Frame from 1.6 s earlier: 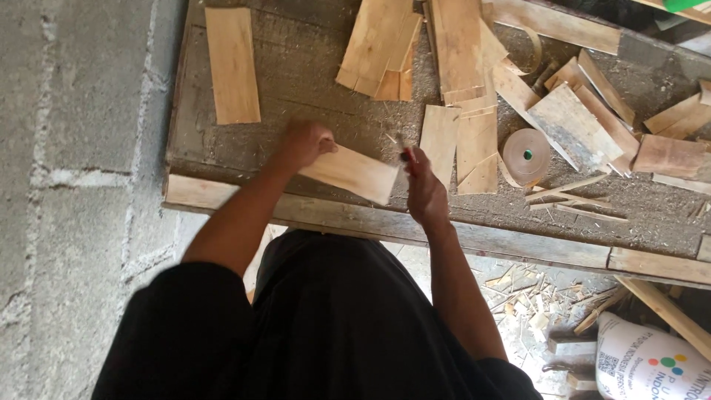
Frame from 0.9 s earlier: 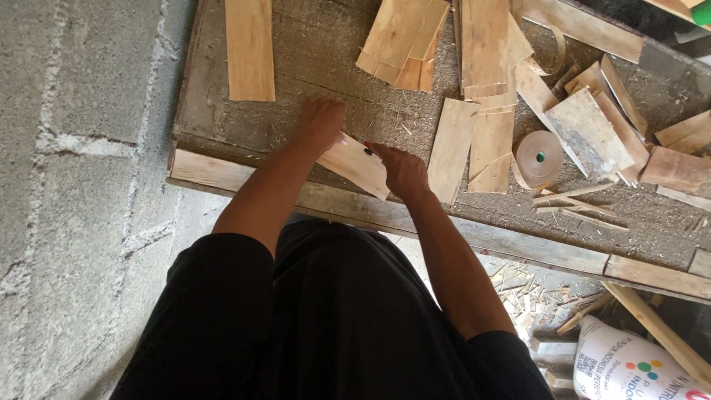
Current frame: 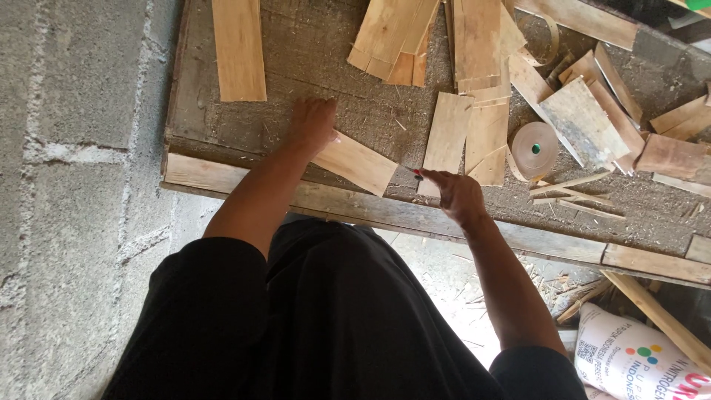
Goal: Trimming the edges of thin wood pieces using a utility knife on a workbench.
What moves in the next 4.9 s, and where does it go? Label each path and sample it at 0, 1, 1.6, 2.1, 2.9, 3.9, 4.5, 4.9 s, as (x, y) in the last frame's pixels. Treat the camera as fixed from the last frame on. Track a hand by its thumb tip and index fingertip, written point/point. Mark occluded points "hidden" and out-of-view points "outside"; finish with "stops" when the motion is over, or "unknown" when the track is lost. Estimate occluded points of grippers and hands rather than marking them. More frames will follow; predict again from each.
red utility knife: (420, 173) (449, 181) (462, 176) (461, 172) (462, 177) (462, 176) (465, 179) (477, 182)
thin tan wood sheet: (352, 162) (265, 55) stops
thin tan wood sheet: (383, 22) (383, 22) (383, 22) (383, 22) (416, 9) (351, 131) (397, 152) (393, 149)
pale wood sheet with a dark mark: (447, 142) (447, 142) (447, 142) (447, 142) (447, 142) (447, 142) (447, 142) (460, 153)
left hand: (337, 140)/(329, 114) (248, 88)/(247, 87) (329, 75)/(324, 71) (375, 54)/(364, 38) (393, 73)/(374, 33) (345, 74)/(354, 72) (392, 91)/(394, 94) (370, 173)/(359, 160)
right hand: (437, 189)/(421, 171) (440, 191)/(445, 184) (424, 189)/(467, 183) (424, 187)/(467, 181) (426, 190)/(465, 184) (424, 187)/(467, 184) (454, 188)/(465, 193) (459, 189)/(462, 194)

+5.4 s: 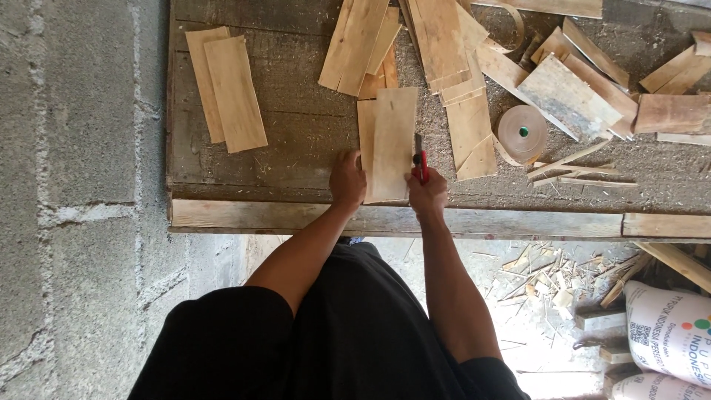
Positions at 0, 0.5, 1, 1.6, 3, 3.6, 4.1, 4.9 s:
red utility knife: (421, 162) (412, 158) (406, 156) (420, 151) (416, 150) stops
left hand: (359, 169)/(358, 151) (366, 163)/(368, 144) (356, 153)/(366, 145) (372, 156)/(378, 140) (375, 159)/(377, 140) (377, 157)/(377, 140) (375, 154)/(377, 138) (382, 151)/(377, 121)

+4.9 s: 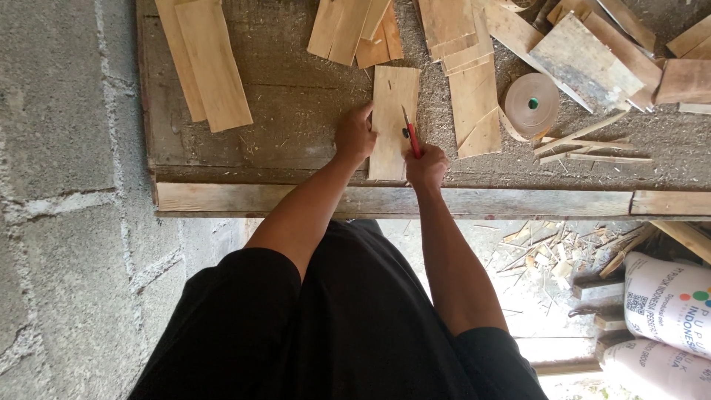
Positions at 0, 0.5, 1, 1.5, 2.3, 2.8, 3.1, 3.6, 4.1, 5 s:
red utility knife: (412, 137) (412, 140) (411, 159) (406, 167) stops
left hand: (378, 134)/(371, 101) (367, 122)/(371, 104) (367, 126)/(370, 103) (378, 135)/(371, 100) (372, 152)/(371, 151) (370, 150)/(371, 151) (366, 140)/(369, 128) (370, 149)/(382, 96) (371, 154)/(381, 98) (371, 126)/(391, 104)
right hand: (406, 152)/(413, 155) (406, 153)/(409, 154) (399, 178)/(414, 162) (403, 180)/(406, 159) (402, 180)/(408, 155) (400, 181)/(407, 155) (402, 180)/(407, 156) (399, 181)/(409, 162) (403, 175)/(410, 153) (401, 182)/(413, 148)

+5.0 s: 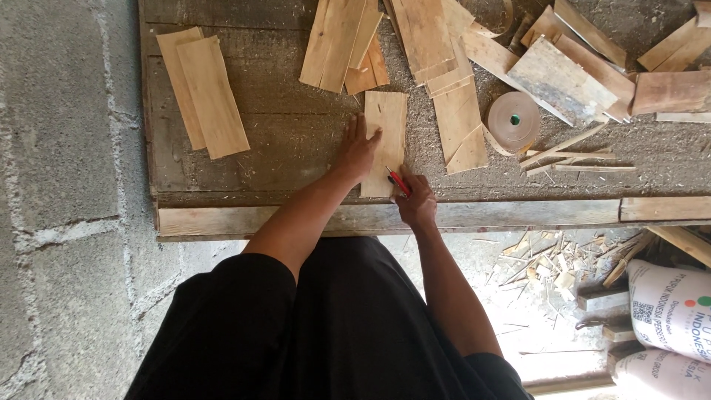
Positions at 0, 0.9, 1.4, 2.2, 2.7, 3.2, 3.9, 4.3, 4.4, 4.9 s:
red utility knife: (398, 181) (400, 180) (426, 160) (402, 117) (402, 115) (403, 117) (402, 137) (402, 143) (401, 146) (399, 167)
left hand: (362, 147)/(380, 126) (362, 155)/(383, 128) (377, 146)/(394, 129) (380, 186)/(391, 133) stops
right hand: (394, 199)/(404, 166) (392, 202)/(403, 167) (414, 173)/(416, 162) (396, 138)/(409, 109) (398, 137)/(409, 108) (406, 144)/(407, 110) (406, 167)/(409, 132) (405, 169)/(407, 139) (404, 172)/(407, 143) (401, 187)/(402, 162)

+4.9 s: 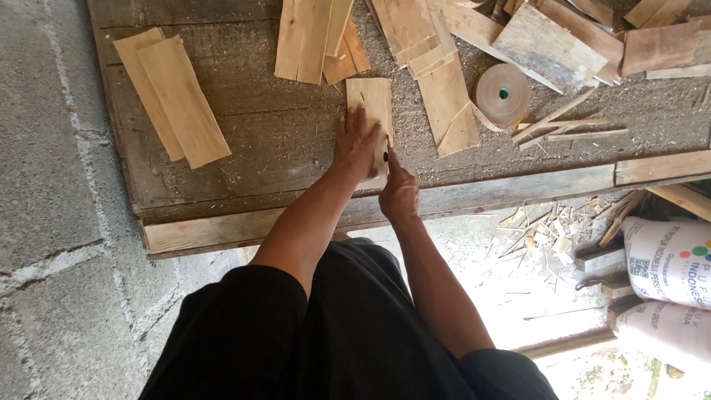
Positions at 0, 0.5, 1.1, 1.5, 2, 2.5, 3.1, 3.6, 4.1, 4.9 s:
red utility knife: (389, 153) (389, 169) (389, 186) (391, 202) (397, 131) (392, 119) (390, 125) (391, 169) (401, 175) (388, 98)
right hand: (392, 174)/(391, 148) (397, 198)/(394, 165) (398, 217)/(394, 182) (397, 242)/(395, 200) (400, 145)/(398, 125) (400, 137)/(399, 110) (400, 150)/(393, 114) (404, 200)/(393, 165) (408, 185)/(403, 165) (391, 125)/(391, 93)

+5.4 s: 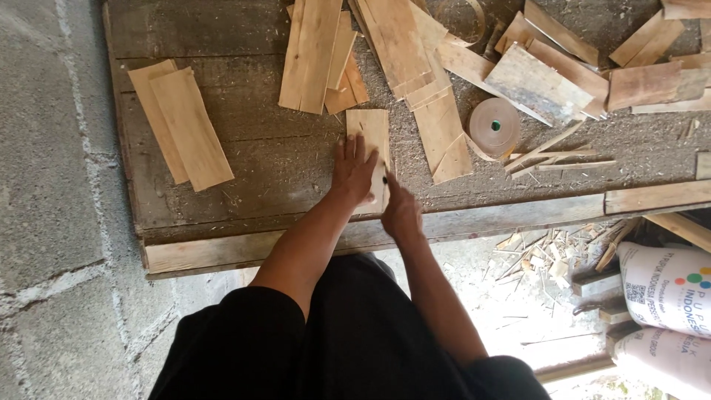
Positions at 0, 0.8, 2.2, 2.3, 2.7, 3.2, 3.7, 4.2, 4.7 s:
red utility knife: (387, 176) (406, 173) (398, 176) (396, 176) (402, 190) (416, 182) (429, 186) (433, 194) (438, 209)
thin tan wood sheet: hidden hidden hidden hidden (356, 157) (356, 163) (199, 133) stops
pale wood sheet with a dark mark: (369, 160) (367, 160) (368, 163) (367, 162) (375, 162) (380, 165) (395, 171) (397, 182) (402, 194)
left hand: (371, 201)/(376, 145) (372, 203)/(375, 145) (345, 190)/(345, 182) (348, 192)/(346, 182) (353, 184)/(349, 185) (352, 198)/(348, 195) (202, 176)/(197, 172) (289, 113)/(276, 101) (297, 109)/(287, 100)
right hand: (394, 201)/(385, 167) (384, 197)/(392, 183) (353, 207)/(393, 173) (348, 203)/(394, 177) (361, 209)/(387, 184) (394, 191)/(402, 179) (409, 197)/(409, 191) (411, 206)/(410, 202) (416, 220)/(417, 215)

